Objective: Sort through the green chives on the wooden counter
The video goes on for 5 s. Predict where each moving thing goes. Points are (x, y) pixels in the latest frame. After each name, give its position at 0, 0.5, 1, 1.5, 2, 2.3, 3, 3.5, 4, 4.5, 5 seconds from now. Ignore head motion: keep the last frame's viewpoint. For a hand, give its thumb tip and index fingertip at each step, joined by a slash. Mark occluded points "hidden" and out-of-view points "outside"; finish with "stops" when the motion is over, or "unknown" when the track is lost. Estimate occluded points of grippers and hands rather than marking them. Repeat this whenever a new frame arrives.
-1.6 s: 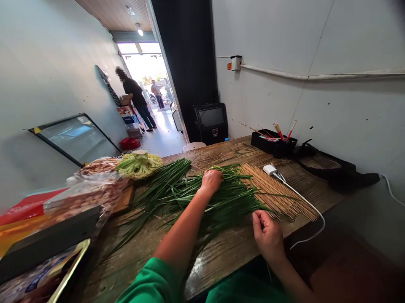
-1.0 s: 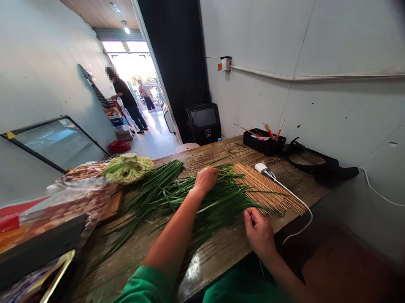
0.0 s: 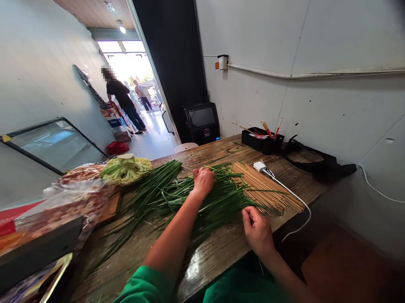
left hand: (215, 180)/(215, 180) (213, 180)/(213, 184) (232, 181)/(232, 183) (232, 181)/(233, 181) (232, 180)/(232, 182) (231, 180)/(233, 182) (216, 176)/(219, 176) (206, 188)/(207, 186) (210, 174)/(211, 174) (217, 174)/(219, 175) (229, 178)/(230, 179)

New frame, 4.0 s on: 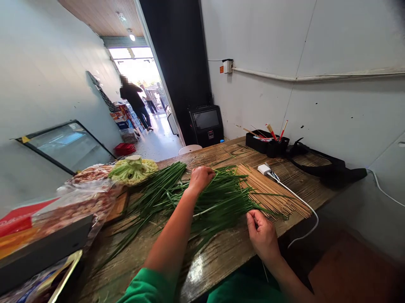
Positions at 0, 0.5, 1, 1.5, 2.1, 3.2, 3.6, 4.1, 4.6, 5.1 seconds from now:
left hand: (215, 176)/(215, 176) (221, 176)/(223, 177) (234, 180)/(234, 182) (237, 182)/(236, 183) (235, 182)/(235, 183) (236, 183)/(237, 183) (225, 181)/(227, 182) (228, 188)/(228, 188) (232, 179)/(233, 181) (235, 180)/(237, 185)

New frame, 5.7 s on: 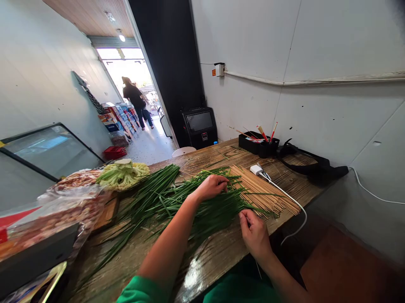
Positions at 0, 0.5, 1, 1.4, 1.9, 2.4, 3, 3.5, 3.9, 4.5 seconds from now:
left hand: (226, 185)/(230, 190) (227, 188)/(233, 188) (219, 188)/(219, 186) (221, 185)/(222, 186) (222, 182)/(223, 182) (227, 183)/(229, 182) stops

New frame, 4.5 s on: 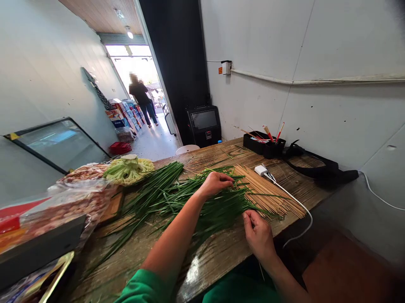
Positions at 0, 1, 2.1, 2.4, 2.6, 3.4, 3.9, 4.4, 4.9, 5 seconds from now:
thin bamboo skewer: (249, 225) (249, 227) (249, 227) (249, 226) (249, 226) (248, 225) (249, 226) (249, 225) (251, 233) (251, 232)
left hand: (232, 184)/(234, 183) (221, 181)/(223, 180) (211, 183)/(212, 183) (218, 188)/(215, 187) (219, 186)/(219, 186) (231, 182)/(230, 183) (233, 184)/(233, 184) (234, 188)/(236, 187) (230, 191)/(229, 190) (230, 191)/(229, 190)
right hand: (245, 214)/(242, 219) (245, 217)/(243, 222) (244, 215)/(243, 222) (244, 215)/(243, 222) (244, 215)/(243, 222) (245, 214)/(242, 221) (244, 214)/(242, 221) (245, 213)/(243, 219) (247, 225)/(245, 229) (247, 224)/(245, 229)

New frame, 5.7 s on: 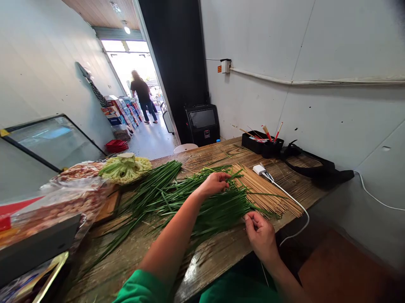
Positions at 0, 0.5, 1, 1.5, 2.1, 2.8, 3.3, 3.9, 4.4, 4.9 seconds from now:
left hand: (225, 186)/(233, 179) (230, 184)/(236, 184) (236, 180)/(236, 186) (236, 182)/(235, 185) (237, 187)/(239, 189) (221, 188)/(220, 186) (218, 189)/(217, 187) (231, 184)/(233, 184) (236, 185)/(235, 183) (236, 184)/(237, 183)

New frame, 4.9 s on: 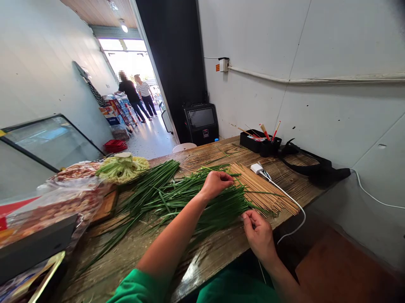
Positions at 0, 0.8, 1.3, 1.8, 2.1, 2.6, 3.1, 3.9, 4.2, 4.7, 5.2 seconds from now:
left hand: (233, 182)/(234, 182) (233, 184)/(235, 183) (215, 174)/(218, 172) (217, 183)/(218, 184) (220, 185)/(219, 186) (225, 180)/(228, 178) (232, 181)/(234, 180) (233, 183)/(235, 181) (234, 190)/(239, 188) (202, 185)/(202, 184) (203, 185)/(203, 184)

